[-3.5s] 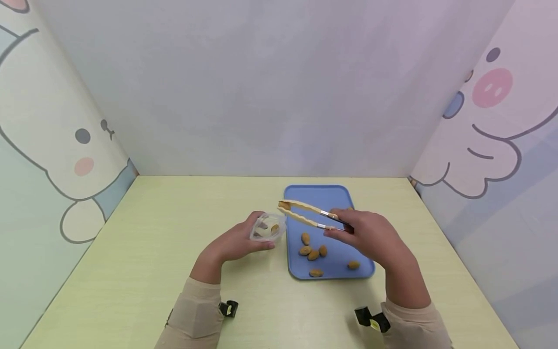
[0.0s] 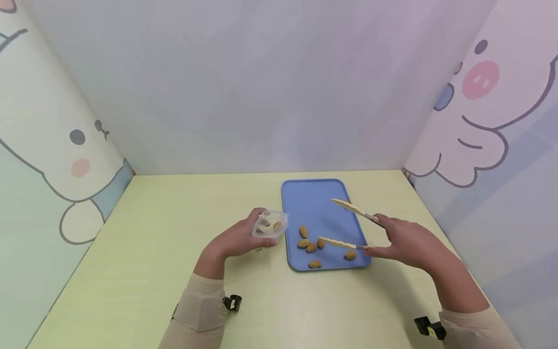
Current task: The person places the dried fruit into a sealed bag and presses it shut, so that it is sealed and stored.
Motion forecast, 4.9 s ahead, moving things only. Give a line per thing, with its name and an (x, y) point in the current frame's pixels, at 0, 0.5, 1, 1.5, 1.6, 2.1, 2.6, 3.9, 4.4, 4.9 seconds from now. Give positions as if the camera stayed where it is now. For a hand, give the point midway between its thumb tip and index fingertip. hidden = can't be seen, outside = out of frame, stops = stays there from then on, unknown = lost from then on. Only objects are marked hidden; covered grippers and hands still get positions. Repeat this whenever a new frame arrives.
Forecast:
cream-tipped tongs: (356, 229) (369, 244) (378, 255) (378, 258) (378, 260) (377, 263) (376, 263) (366, 249) (357, 239) (342, 231)
brown almond: (350, 256) (350, 256) (350, 256) (350, 256) (350, 256) (351, 254) (350, 253) (341, 236) (332, 226) (316, 219)
right hand: (372, 241) (388, 255) (396, 267) (395, 273) (395, 275) (395, 277) (394, 276) (388, 268) (379, 260) (364, 252)

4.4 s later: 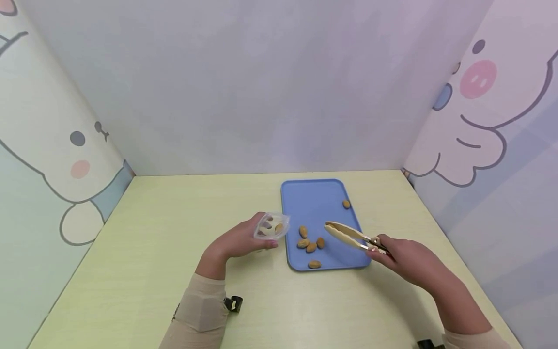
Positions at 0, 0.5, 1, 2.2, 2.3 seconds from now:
cream-tipped tongs: (357, 238) (341, 231) (331, 226) (309, 211) (308, 211)
brown almond: (331, 226) (316, 219) (305, 213) (283, 199) (282, 199)
right hand: (378, 259) (364, 251) (351, 245) (330, 232) (330, 231)

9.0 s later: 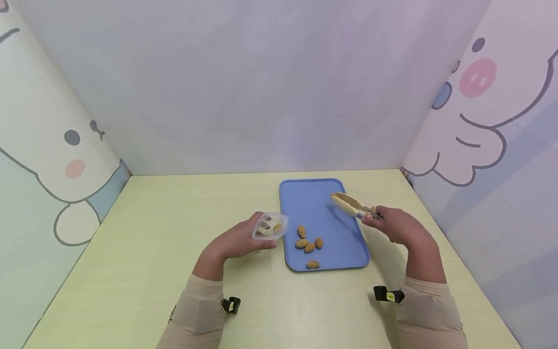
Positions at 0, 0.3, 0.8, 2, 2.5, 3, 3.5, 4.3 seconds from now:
cream-tipped tongs: (357, 208) (355, 203) (353, 194) (342, 196) (337, 198) (316, 211) (299, 222) (305, 214)
brown almond: (337, 197) (335, 190) (331, 178) (317, 181) (313, 183) (289, 198) (270, 214) hidden
right hand: (372, 225) (373, 221) (374, 214) (361, 219) (358, 222) (336, 232) (315, 240) (326, 237)

